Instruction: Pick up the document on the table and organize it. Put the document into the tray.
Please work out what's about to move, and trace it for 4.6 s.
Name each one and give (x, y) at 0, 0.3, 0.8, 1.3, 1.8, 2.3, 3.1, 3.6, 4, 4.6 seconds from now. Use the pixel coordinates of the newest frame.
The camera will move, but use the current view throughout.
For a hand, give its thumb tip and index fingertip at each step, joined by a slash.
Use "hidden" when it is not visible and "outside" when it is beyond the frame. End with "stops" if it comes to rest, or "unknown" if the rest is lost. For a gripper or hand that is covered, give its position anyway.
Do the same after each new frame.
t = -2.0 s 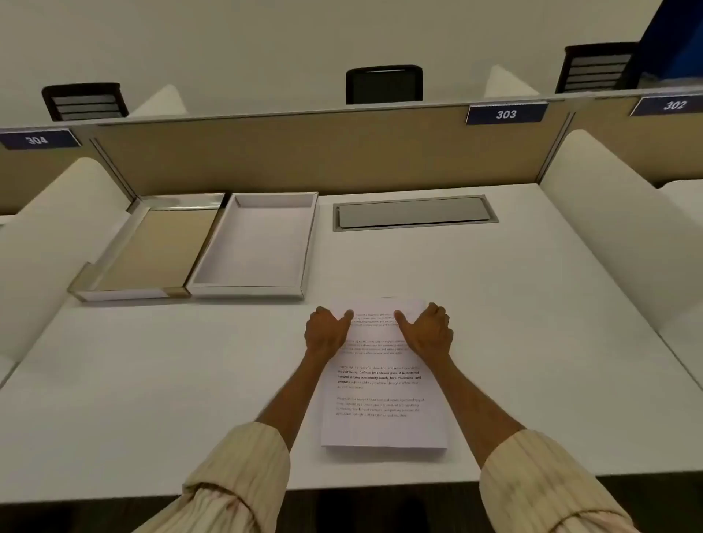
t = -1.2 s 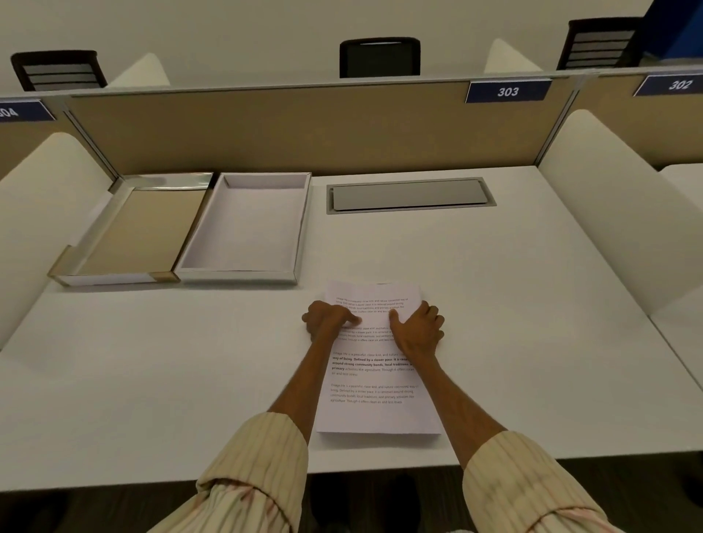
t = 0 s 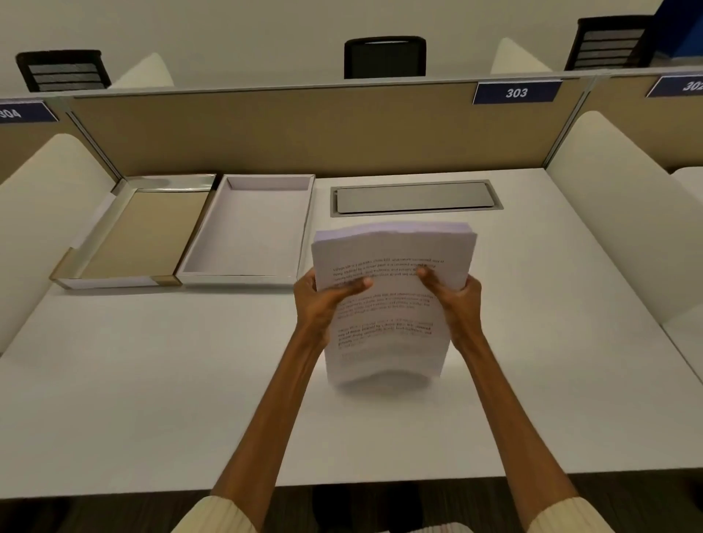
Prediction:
stack of printed paper: (390, 311) (392, 297) (393, 290) (394, 286) (391, 292) (291, 251) (217, 192) (212, 193) (196, 191) (139, 204)
left hand: (367, 283)/(354, 265) (371, 264)/(352, 248) (348, 226)/(334, 230) (368, 291)/(346, 271) (368, 289)/(340, 283) (283, 242)/(271, 262) (232, 222)/(224, 221) (230, 227)/(225, 228) (221, 225)/(216, 226) (187, 244)/(185, 237)
right hand: (419, 272)/(423, 263) (423, 274)/(433, 258) (446, 238)/(440, 235) (407, 289)/(417, 278) (399, 288)/(411, 286) (336, 249)/(335, 248) (276, 213)/(283, 215) (279, 217)/(285, 220) (277, 215)/(286, 216) (239, 229)/(252, 219)

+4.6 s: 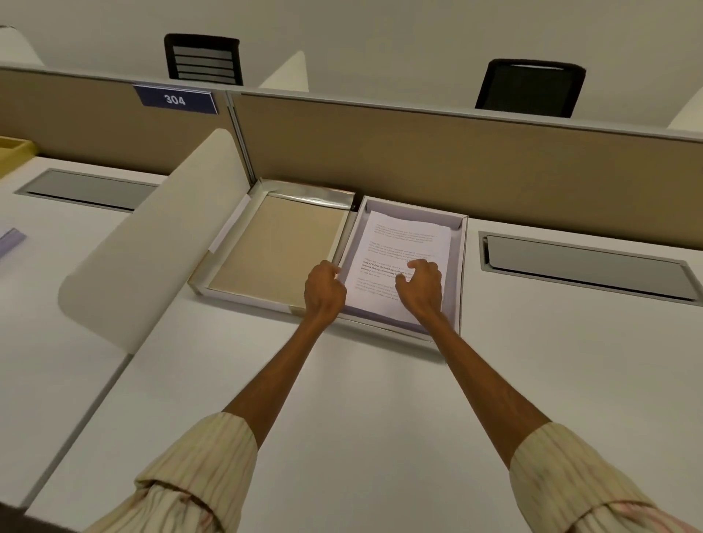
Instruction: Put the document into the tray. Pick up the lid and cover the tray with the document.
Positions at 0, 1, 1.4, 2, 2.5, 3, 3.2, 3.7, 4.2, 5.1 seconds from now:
gold and white box lid: (280, 246) (276, 246) (283, 238) (290, 214) (352, 209) (375, 225) (380, 234) (387, 254) (400, 265) (409, 266)
left hand: (338, 281)/(335, 271) (273, 298)/(263, 313) (278, 293)/(254, 289) (298, 287)/(254, 268) (332, 292)/(306, 263) (353, 300)/(336, 272) (339, 283)/(332, 269) (329, 299)/(327, 308) (342, 327)/(338, 329) (367, 307)/(346, 302)
right hand: (397, 275)/(410, 265) (298, 308)/(299, 304) (306, 304)/(302, 302) (315, 253)/(322, 257) (405, 208)/(379, 211) (387, 226)/(424, 229) (399, 253)/(425, 253) (441, 291)/(439, 300) (466, 295)/(464, 299) (478, 305)/(481, 305)

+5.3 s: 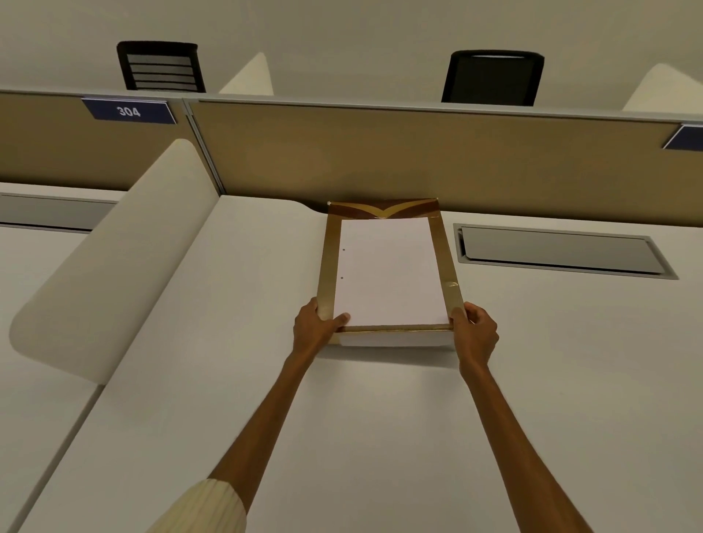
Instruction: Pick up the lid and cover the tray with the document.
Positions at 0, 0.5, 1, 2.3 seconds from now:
left hand: (349, 314)/(326, 308) (352, 322)/(325, 308) (337, 275)/(320, 273) (330, 224)/(326, 228)
right hand: (457, 307)/(460, 306) (450, 327)/(460, 318) (456, 278)/(466, 277) (446, 229)/(447, 235)

